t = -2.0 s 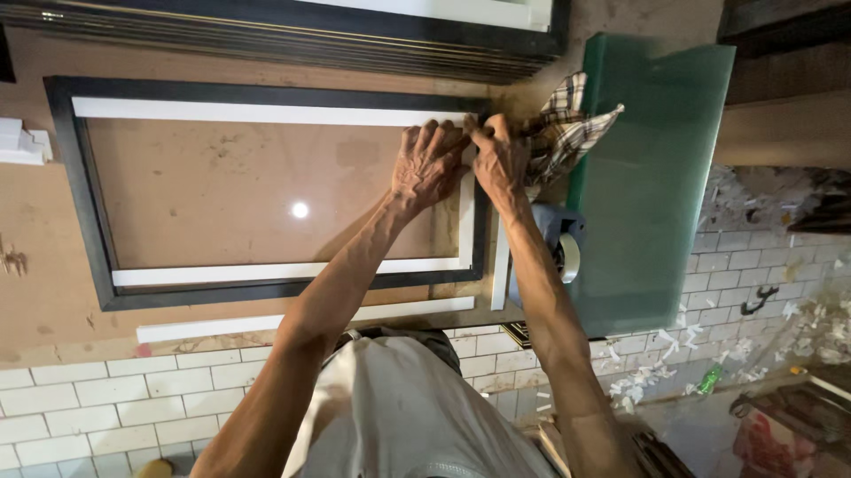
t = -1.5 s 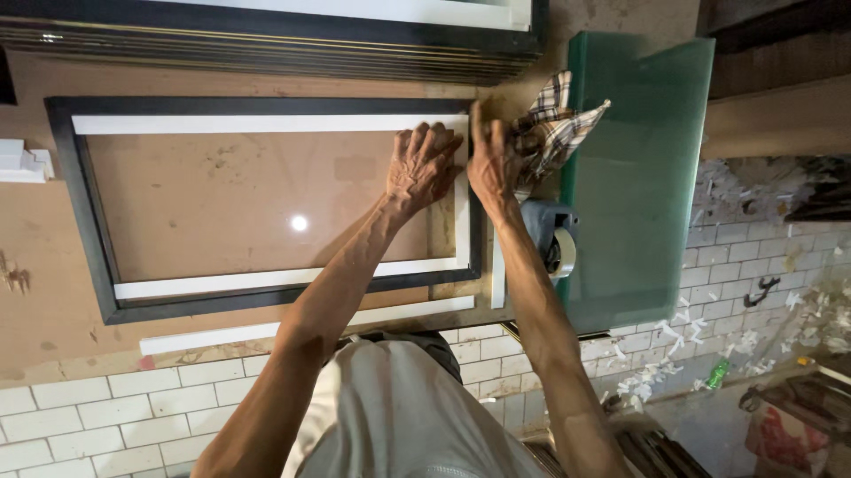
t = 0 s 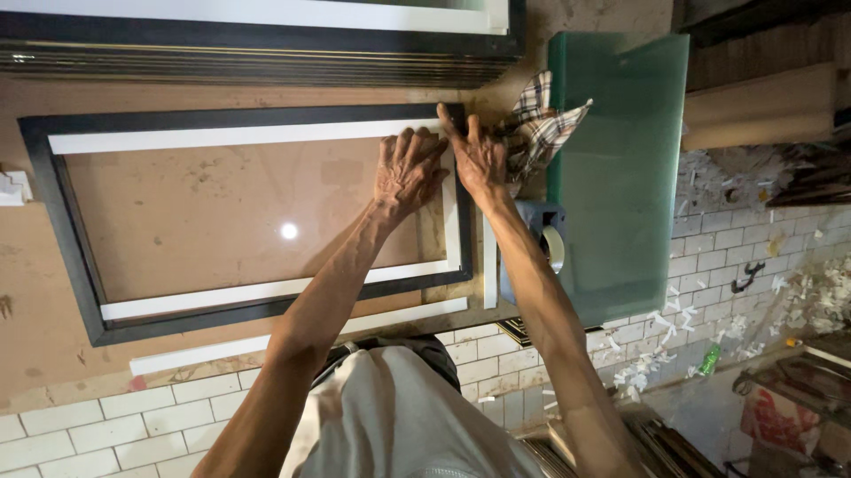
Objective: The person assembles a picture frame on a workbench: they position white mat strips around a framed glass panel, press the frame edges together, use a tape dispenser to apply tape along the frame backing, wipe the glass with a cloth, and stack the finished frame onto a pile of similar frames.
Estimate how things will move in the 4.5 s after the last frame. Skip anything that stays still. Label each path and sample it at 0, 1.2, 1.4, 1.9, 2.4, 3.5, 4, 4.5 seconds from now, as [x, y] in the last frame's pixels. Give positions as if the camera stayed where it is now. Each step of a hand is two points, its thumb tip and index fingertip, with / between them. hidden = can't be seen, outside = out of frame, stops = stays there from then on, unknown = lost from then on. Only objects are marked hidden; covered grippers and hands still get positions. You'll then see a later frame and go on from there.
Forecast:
left hand: [445, 175]/[443, 140] [400, 259]/[417, 249] [391, 265]/[418, 262] [400, 267]/[426, 269] [390, 253]/[419, 254] [390, 294]/[403, 275] [394, 292]/[408, 271] [385, 285]/[400, 265]
right hand: [467, 138]/[436, 95] [436, 363]/[442, 349] [418, 359]/[423, 346] [451, 348]/[453, 331] [457, 345]/[460, 328] [514, 350]/[516, 332] [495, 310]/[492, 301] [490, 329]/[495, 314]

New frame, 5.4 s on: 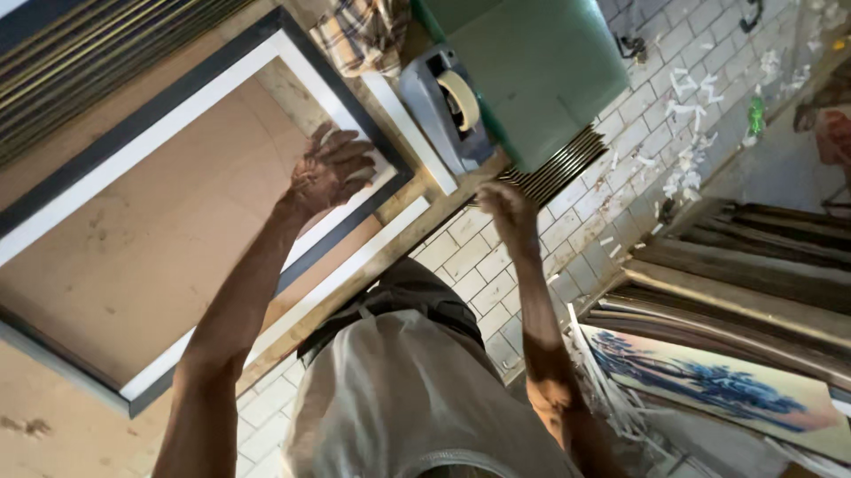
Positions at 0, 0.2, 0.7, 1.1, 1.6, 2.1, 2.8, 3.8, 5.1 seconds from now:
piece of clear tape: [476, 195] [434, 205] [391, 158] [385, 160] [376, 160] hidden hidden hidden hidden
left hand: [365, 183]/[370, 168] [369, 183]/[372, 170] [361, 177]/[365, 163] [360, 176]/[363, 149] [359, 177]/[376, 165] [365, 182]/[377, 175] [353, 189]/[387, 182] [368, 214]/[395, 177] [364, 252]/[373, 225]
right hand: [484, 193]/[481, 187] [437, 208]/[436, 197] [389, 181]/[398, 133] [386, 171]/[396, 142] [383, 168]/[396, 140] [404, 179]/[418, 157] [434, 250]/[439, 233] [434, 255]/[437, 240] [480, 156]/[477, 152]

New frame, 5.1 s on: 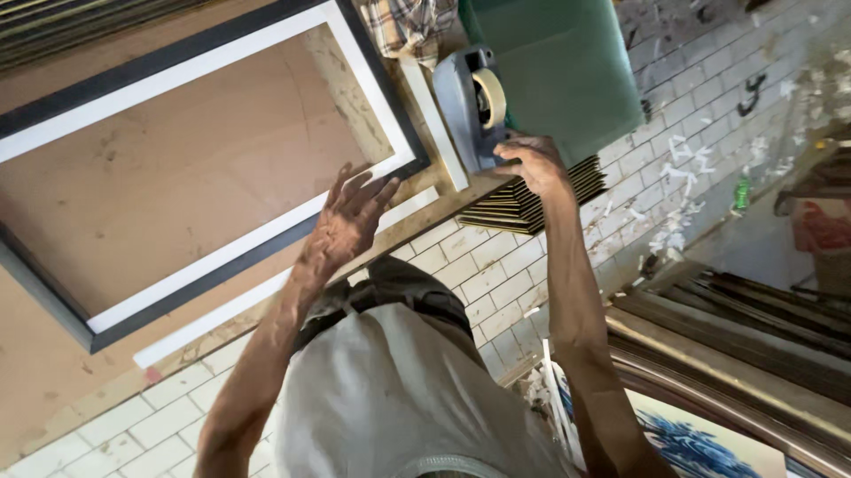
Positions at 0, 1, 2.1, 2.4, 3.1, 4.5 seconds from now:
short white mat strip: [435, 123] [435, 123] [440, 130] [443, 155] [413, 174] [110, 178]
piece of clear tape: hidden [521, 162] [493, 183] [484, 181] [457, 175] outside
left hand: [377, 209]/[392, 181] [411, 245]/[426, 229] [419, 248]/[430, 232] [454, 215]/[446, 202] [425, 238]/[420, 241] [25, 272]/outside
right hand: [500, 148]/[498, 144] [518, 169]/[524, 172] [472, 194]/[493, 182] [472, 225]/[494, 206] [432, 218]/[450, 169] [11, 257]/[9, 173]

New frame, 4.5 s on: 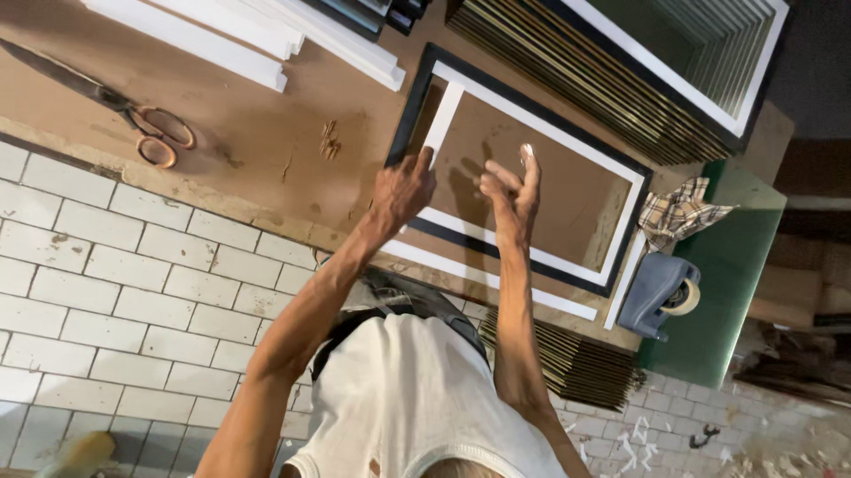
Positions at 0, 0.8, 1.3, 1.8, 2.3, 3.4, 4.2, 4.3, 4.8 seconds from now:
short white mat strip: [432, 143] [426, 129] [433, 113] [432, 108] [433, 105] stops
piece of clear tape: [525, 154] [532, 178] [492, 86] [479, 69] [473, 49] [462, 44] stops
left hand: [431, 171]/[427, 152] [431, 127]/[433, 116] [444, 113]/[450, 96] [450, 108]/[453, 90] [453, 106]/[454, 89] [455, 96]/[454, 84] stops
right hand: [489, 179]/[527, 148] [531, 183]/[531, 176] [487, 95]/[489, 80] [472, 77]/[472, 63] [478, 59]/[480, 56] [474, 46]/[472, 42] [468, 43]/[469, 32] [466, 43]/[468, 34] [461, 38]/[466, 31]

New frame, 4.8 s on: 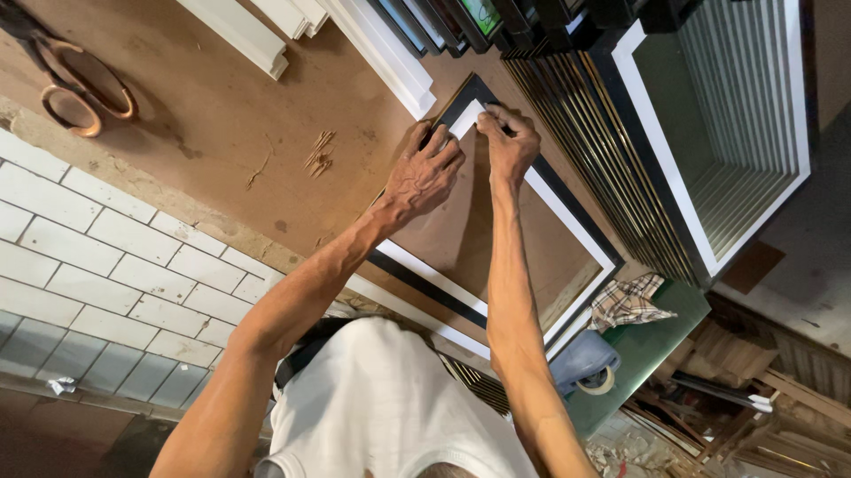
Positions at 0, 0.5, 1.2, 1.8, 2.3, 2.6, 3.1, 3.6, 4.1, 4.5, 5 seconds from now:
short white mat strip: [428, 167] [427, 166] [425, 166] [422, 168] [395, 184] [384, 177] stops
piece of clear tape: hidden hidden hidden hidden hidden hidden hidden hidden [532, 396] [511, 420] [423, 356]
left hand: [450, 172]/[454, 156] [451, 172]/[455, 159] [447, 170]/[450, 159] [445, 169]/[450, 158] [405, 171]/[419, 158] [343, 207]/[362, 197] [299, 224]/[326, 222] [305, 222]/[323, 222] [309, 226]/[323, 222] [309, 213]/[321, 213] [314, 218]/[339, 231]
right hand: [480, 114]/[487, 106] [486, 140]/[484, 116] [495, 151]/[482, 118] [494, 135]/[492, 93] [483, 308]/[496, 291] [477, 417]/[486, 412] [544, 405]/[542, 394] [534, 401]/[539, 393] [524, 396]/[527, 396] [515, 416]/[526, 415] [420, 365]/[436, 356]

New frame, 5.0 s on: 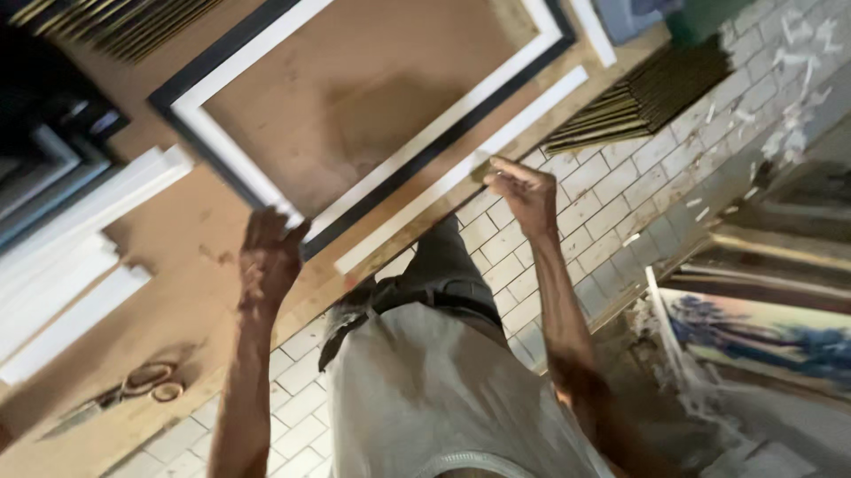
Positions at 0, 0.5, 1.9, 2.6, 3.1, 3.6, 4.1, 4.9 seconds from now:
black picture frame with glass: [366, 82] [366, 82] [366, 82] [366, 82] [366, 82] [366, 82] [366, 82] [376, 64]
short white mat strip: [237, 165] [237, 165] [237, 165] [237, 165] [237, 165] [237, 165] [237, 165] [254, 151]
piece of clear tape: [484, 171] [367, 204] [312, 238] hidden hidden hidden hidden hidden
left hand: [289, 239]/[306, 222] [276, 231]/[283, 219] [279, 251]/[293, 241] [287, 258]/[297, 237] [261, 203]/[283, 222] [286, 258]/[303, 235] [349, 272]/[326, 227] [323, 230]/[315, 216]
right hand: [490, 179]/[493, 156] [364, 239]/[383, 206] [319, 245]/[337, 218] [388, 273]/[406, 246] [384, 298]/[390, 280] [392, 295]/[399, 282] [404, 266]/[406, 251] [538, 11]/outside

